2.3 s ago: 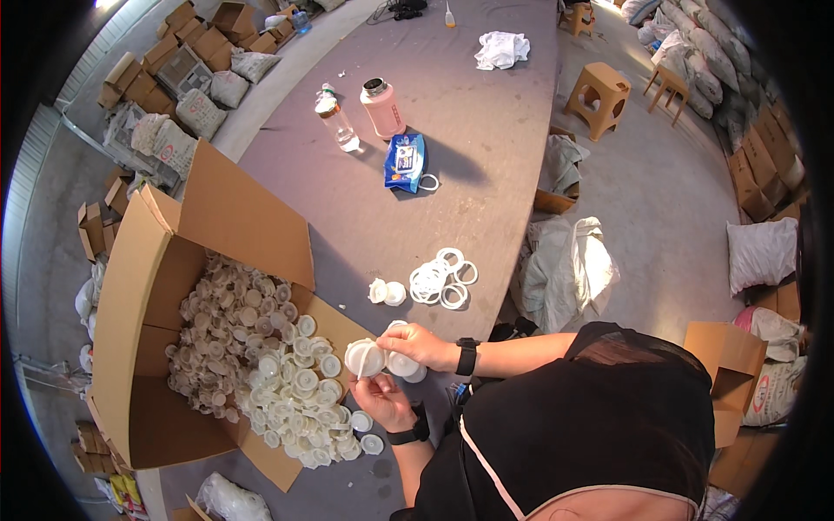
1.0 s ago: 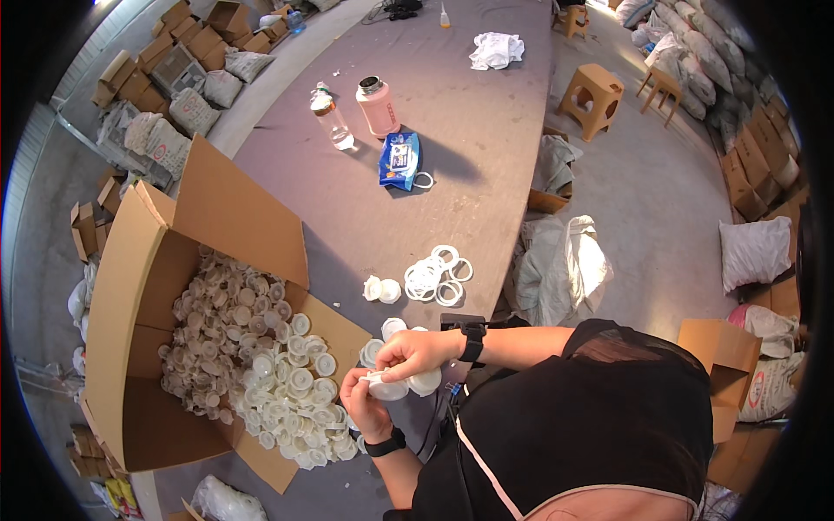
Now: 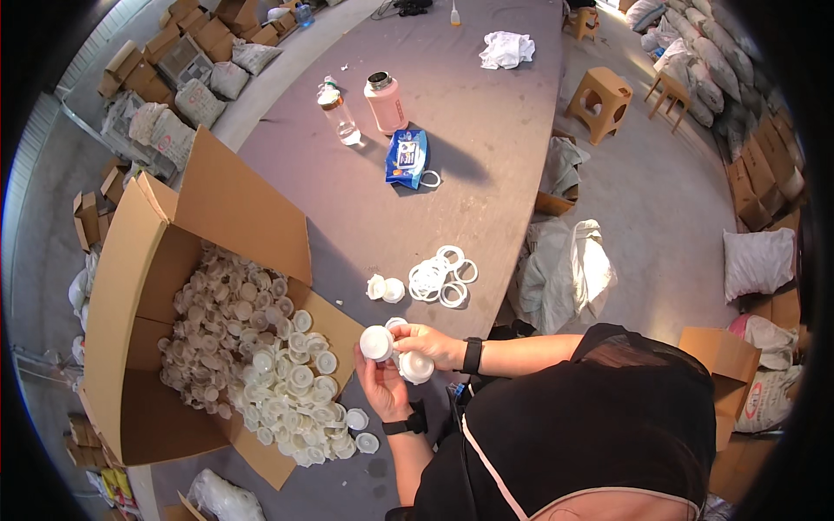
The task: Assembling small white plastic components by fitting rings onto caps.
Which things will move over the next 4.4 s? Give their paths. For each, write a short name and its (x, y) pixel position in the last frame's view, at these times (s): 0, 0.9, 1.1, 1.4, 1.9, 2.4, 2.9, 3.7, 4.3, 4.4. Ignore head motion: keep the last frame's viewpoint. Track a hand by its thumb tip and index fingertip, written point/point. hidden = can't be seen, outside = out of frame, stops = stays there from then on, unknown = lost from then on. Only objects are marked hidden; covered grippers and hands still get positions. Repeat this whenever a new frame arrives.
white plastic cap: (377, 343) (394, 288) stops
white plastic cap: (416, 366) (455, 332) (460, 322) (454, 323) (454, 324) (457, 328) (451, 304) (402, 334) (392, 345) (389, 346)
white plastic ring: hidden hidden hidden hidden hidden hidden (414, 297) (391, 331) (378, 347) (383, 348)
left hand: (368, 360)/(362, 345) (401, 294)/(395, 286) (373, 295)/(360, 286) (329, 337)/(312, 332) (365, 304)/(357, 295) (419, 301)/(412, 302) (408, 303)/(405, 301) (394, 351)/(389, 346) (396, 368)/(390, 364) (395, 369)/(389, 365)
right hand: (397, 346)/(382, 339) (446, 314)/(444, 319) (453, 305)/(451, 309) (446, 314)/(447, 311) (453, 323)/(450, 312) (458, 328)/(459, 323) (456, 299)/(456, 303) (413, 320)/(408, 330) (399, 343)/(397, 343) (398, 347)/(395, 346)

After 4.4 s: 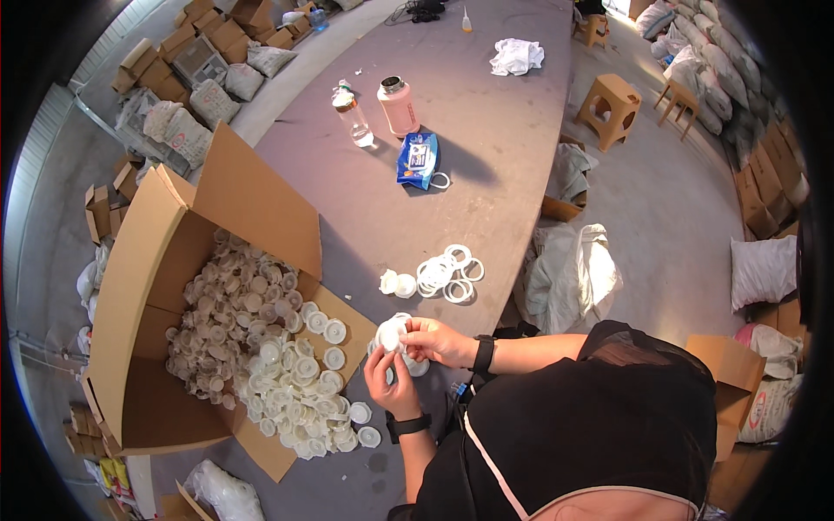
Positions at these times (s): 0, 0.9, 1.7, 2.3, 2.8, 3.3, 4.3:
white plastic cap: (394, 335) (399, 350) (386, 359) (382, 342) stops
white plastic ring: (388, 336) (398, 352) (386, 361) (383, 342) (383, 342) (383, 342) hidden
white plastic cap: (334, 358) (334, 358) (334, 358) (341, 341) (482, 285) (475, 284) (425, 300)
white plastic ring: hidden hidden hidden hidden (455, 297) (457, 300) (419, 303)
left hand: (399, 359)/(394, 355) (377, 360)/(389, 358) (367, 359)/(379, 364) (351, 350)/(345, 348) (458, 305)/(452, 299) (460, 310)/(456, 307) (414, 315)/(409, 309)
right hand: (403, 337)/(400, 337) (407, 328)/(404, 350) (415, 340)/(414, 346) (434, 327)/(432, 326) (484, 282)/(485, 288) (479, 281)/(476, 286) (435, 296)/(430, 300)

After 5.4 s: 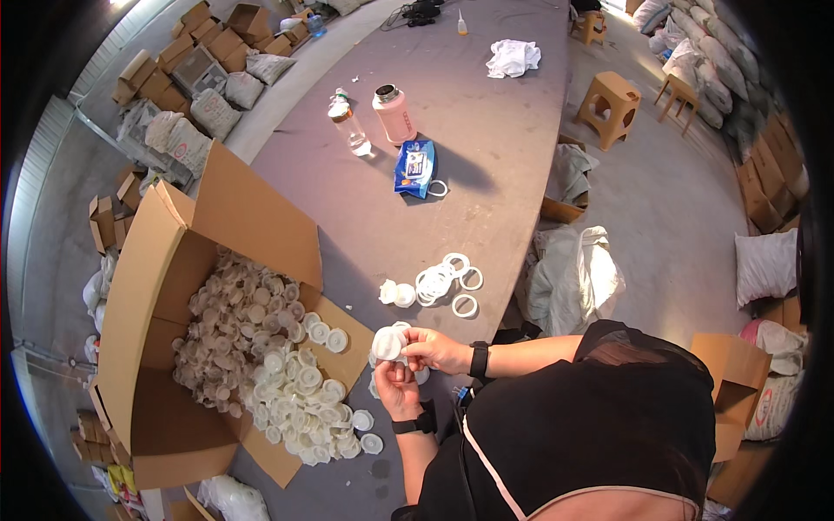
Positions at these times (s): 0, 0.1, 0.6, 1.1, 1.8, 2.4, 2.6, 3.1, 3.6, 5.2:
white plastic cap: (387, 343) (386, 344) (386, 357) (400, 362) (386, 374) (382, 355) (382, 355) (382, 355) (382, 355) hidden
white plastic ring: (387, 346) (386, 348) (386, 357) (400, 364) (386, 374) (382, 355) (382, 355) (382, 355) (382, 355) hidden
white plastic cap: (334, 391) (334, 391) (334, 391) (334, 391) (334, 391) (346, 341) (351, 325) (487, 282) (460, 298) (411, 352)
white plastic ring: (464, 306) (464, 306) (464, 306) (464, 306) (464, 306) (464, 306) (464, 306) (466, 311) (435, 298) (411, 353)
left hand: (385, 362)/(388, 359) (386, 361)/(390, 360) (365, 368)/(374, 359) (376, 365)/(389, 365) (365, 373)/(369, 371) (348, 346)/(337, 339) (363, 333)/(359, 327) (460, 312)/(452, 308) (429, 308)/(430, 306) (388, 355)/(394, 352)
right hand: (403, 348)/(400, 348) (402, 349)/(398, 349) (402, 341)/(395, 349) (392, 340)/(398, 355) (407, 346)/(407, 353) (437, 325)/(434, 335) (435, 313)/(432, 319) (491, 283)/(488, 288) (466, 292)/(462, 296) (414, 334)/(406, 347)

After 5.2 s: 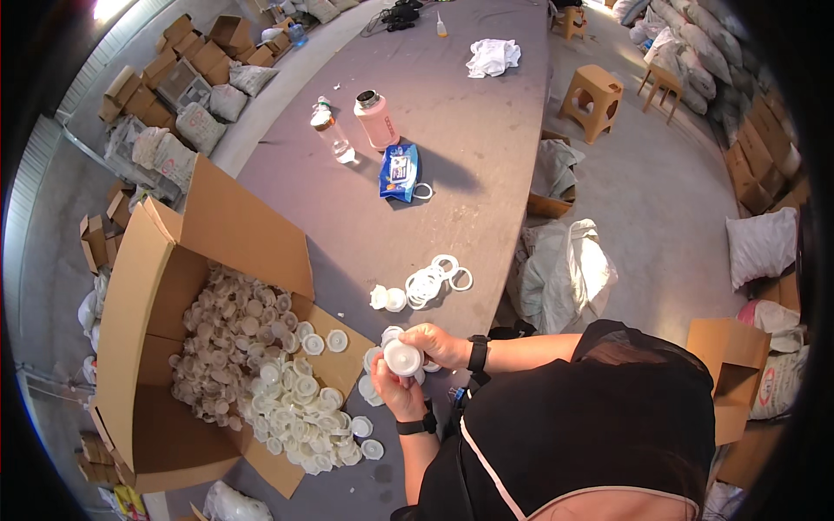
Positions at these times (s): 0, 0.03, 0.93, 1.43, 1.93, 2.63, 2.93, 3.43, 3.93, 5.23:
white plastic cap: (336, 340) (336, 340) (333, 341) (466, 295) (472, 283) (412, 311) (403, 322) (411, 353) (399, 366) hidden
white plastic ring: (460, 279) (460, 279) (460, 279) (460, 279) (452, 277) (411, 316) (402, 327) (411, 353) (399, 366) hidden
white plastic cap: (313, 344) (313, 344) (313, 344) (313, 344) (313, 344) (313, 344) (313, 344) (313, 344) (313, 344) (466, 305)
left hand: (380, 361)/(386, 357) (379, 362)/(386, 358) (345, 347)/(335, 342) (451, 289)/(442, 293) (440, 286)/(438, 283) (404, 327)/(403, 328) (391, 338)/(391, 342) (388, 353)/(393, 347) (370, 355)/(375, 361) (420, 277)/(419, 274)
right hand: (404, 338)/(397, 351) (403, 339)/(396, 353) (440, 324)/(437, 333) (472, 288)/(469, 295) (479, 280)/(477, 284) (421, 314)/(420, 312) (415, 319)/(413, 323) (410, 329)/(408, 348) (408, 355)/(404, 360) (478, 289)/(474, 294)

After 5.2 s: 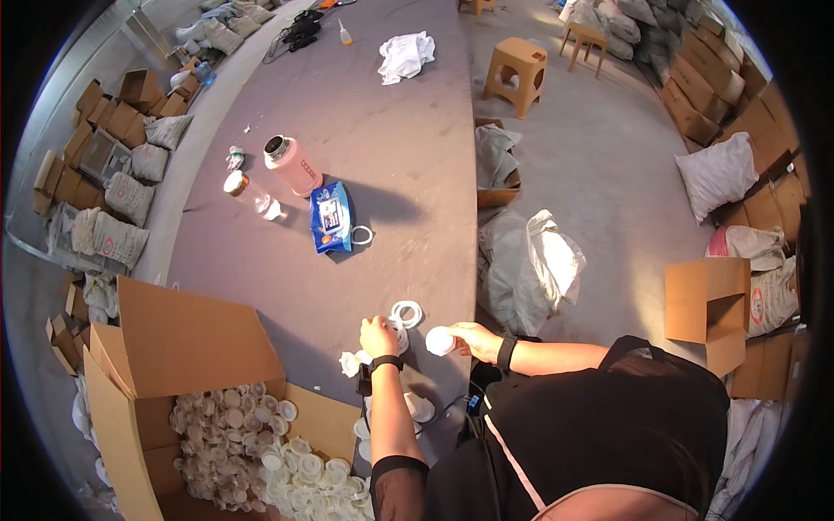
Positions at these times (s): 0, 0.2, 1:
white plastic cap: (440, 341) (439, 339) (389, 369)
white plastic ring: (392, 330) (392, 331) (388, 380)
left hand: (385, 325)/(383, 322) (387, 327)/(383, 326) (395, 394)/(391, 392)
right hand: (449, 328)/(446, 333) (444, 326)/(442, 332) (399, 373)/(396, 374)

